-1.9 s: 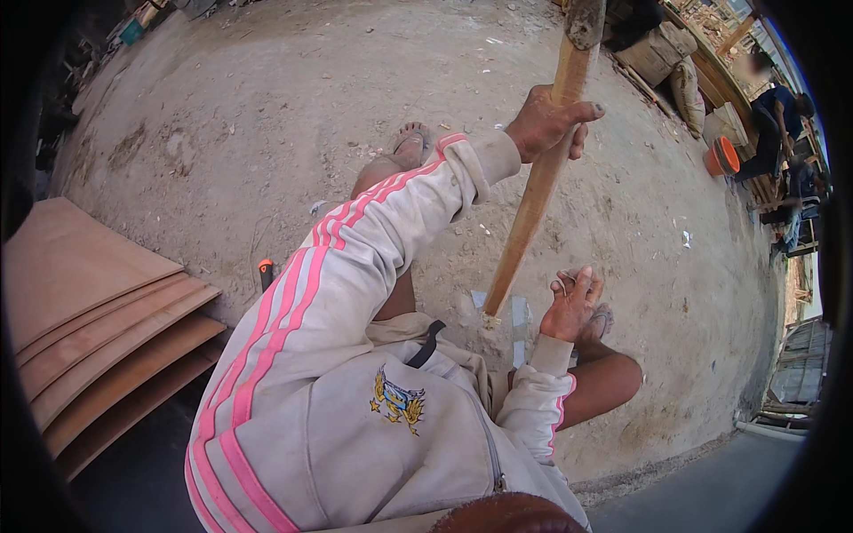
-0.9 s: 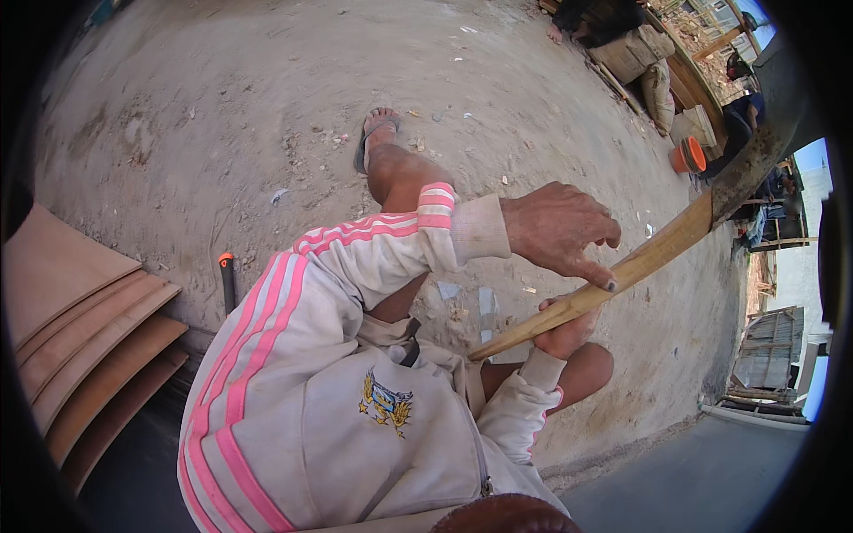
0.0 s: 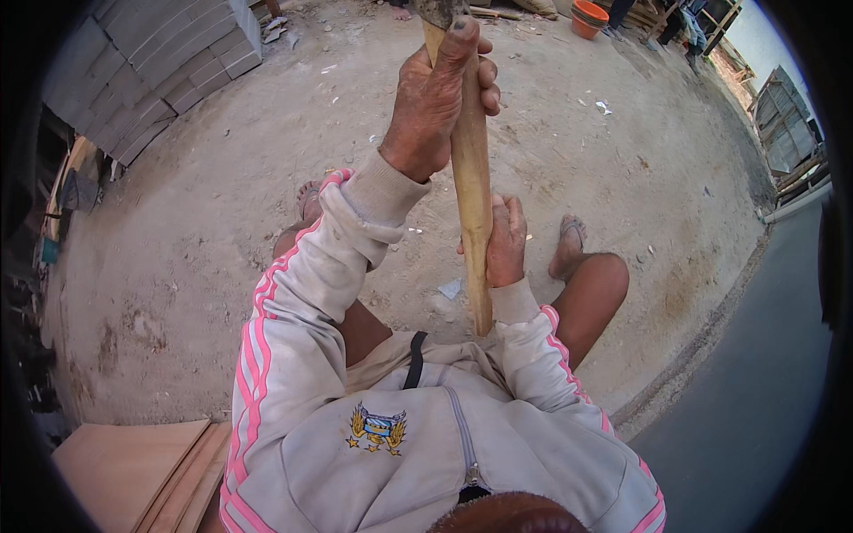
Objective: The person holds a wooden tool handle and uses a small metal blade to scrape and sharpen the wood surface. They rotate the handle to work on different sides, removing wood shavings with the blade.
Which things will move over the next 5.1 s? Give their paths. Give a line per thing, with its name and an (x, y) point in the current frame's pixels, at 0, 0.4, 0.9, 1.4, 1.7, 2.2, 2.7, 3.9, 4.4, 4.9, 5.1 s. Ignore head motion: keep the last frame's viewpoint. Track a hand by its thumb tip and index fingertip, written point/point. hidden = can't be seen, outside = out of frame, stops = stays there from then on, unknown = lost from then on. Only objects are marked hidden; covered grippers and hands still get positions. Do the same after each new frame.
shovel with wooden handle: (467, 133) (368, 139) (341, 135) (328, 143) (337, 142) (359, 145) (371, 149) (377, 154) (379, 158) (392, 158) (384, 156)
small triangular scraper blade: hidden (480, 164) (413, 176) (382, 187) (362, 170) (368, 173) (394, 186) (414, 197) (410, 200) (416, 195) (418, 192)
left hand: (468, 28)/(487, 53) (310, 57)/(349, 69) (290, 114)/(342, 105) (246, 126)/(295, 101) (277, 118)/(314, 101) (306, 119)/(328, 105) (318, 120)/(335, 107) (348, 112)/(349, 108) (336, 123)/(339, 113) (352, 123)/(345, 113) (345, 121)/(339, 110)
right hand: (498, 198)/(487, 206) (484, 163)/(480, 173) (413, 177)/(411, 171) (384, 169)/(382, 176) (369, 153)/(368, 168) (379, 164)/(378, 176) (392, 171)/(391, 184) (412, 203)/(411, 208) (409, 201)/(414, 217) (416, 198)/(423, 215) (413, 179)/(412, 205)

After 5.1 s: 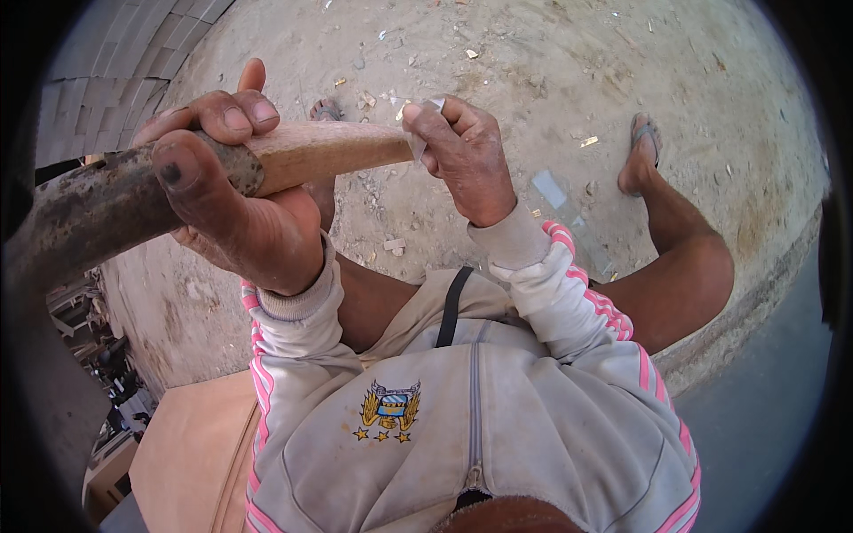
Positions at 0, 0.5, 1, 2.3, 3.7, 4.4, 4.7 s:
shovel with wooden handle: (293, 153) (298, 156) (303, 160) (260, 140) (254, 151) (267, 142) (271, 134)
small triangular scraper blade: (421, 127) (384, 136) (398, 139) (425, 131) (405, 128) (381, 126) (372, 126)
left hand: (163, 175)/(189, 113) (158, 180)/(188, 117) (172, 175)/(199, 116) (173, 93)/(190, 62) (184, 105)/(200, 73) (177, 108)/(208, 87) (178, 104)/(204, 79)
right hand: (408, 110)/(417, 144) (390, 128)/(399, 155) (399, 125)/(406, 150) (432, 124)/(439, 139) (399, 108)/(416, 127) (385, 109)/(404, 128) (383, 107)/(402, 127)

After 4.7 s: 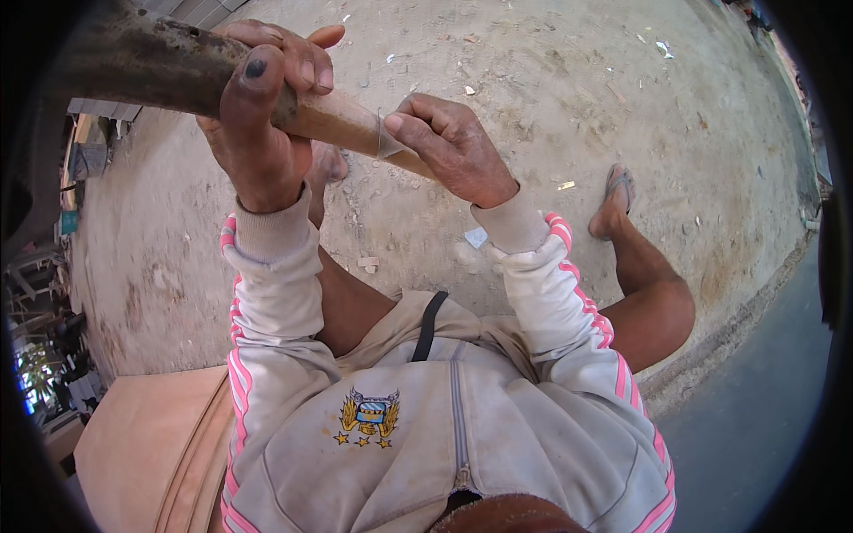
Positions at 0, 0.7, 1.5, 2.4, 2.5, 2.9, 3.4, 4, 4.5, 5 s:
shovel with wooden handle: (327, 117) (325, 107) (337, 85) (336, 81) (331, 78) (335, 76) (343, 76) (352, 73) (362, 75) (367, 74)
small triangular scraper blade: (386, 139) (414, 147) (428, 143) (420, 137) (406, 104) (421, 125) (398, 78) (388, 71) (407, 87) (418, 112)
left hand: (255, 61)/(276, 50) (246, 60)/(268, 37) outside outside outside outside outside outside outside outside
right hand: (402, 124)/(411, 145) (410, 125)/(419, 145) (432, 119)/(435, 138) (425, 118)/(431, 136) (413, 90)/(416, 109) (423, 107)/(425, 126) (413, 70)/(414, 88) (397, 65)/(405, 89) (413, 78)/(420, 103) (424, 88)/(429, 112)

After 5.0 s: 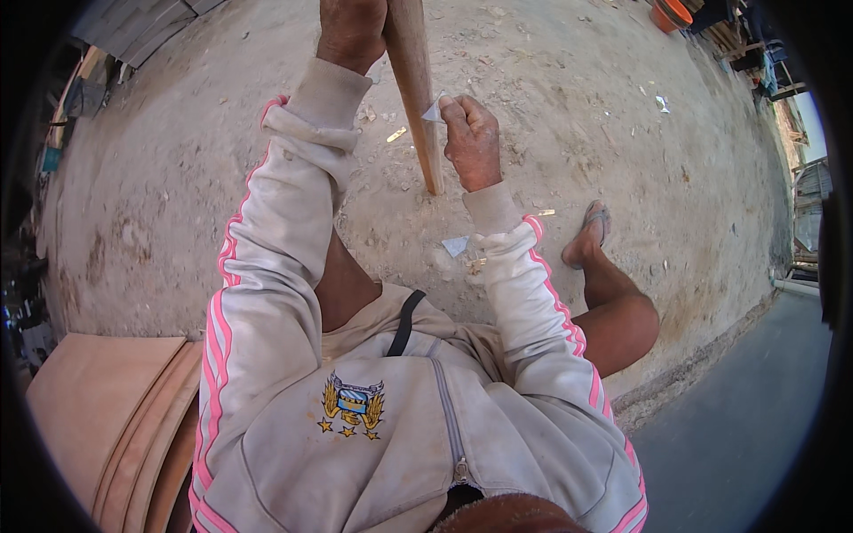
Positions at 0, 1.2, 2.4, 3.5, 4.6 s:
small triangular scraper blade: (433, 112) (421, 44) (427, 113) (429, 94) (464, 136)
right hand: (445, 91)/(442, 114) (446, 46)/(440, 71) (440, 101)/(441, 120) (442, 89)/(439, 112) (467, 135)/(453, 141)

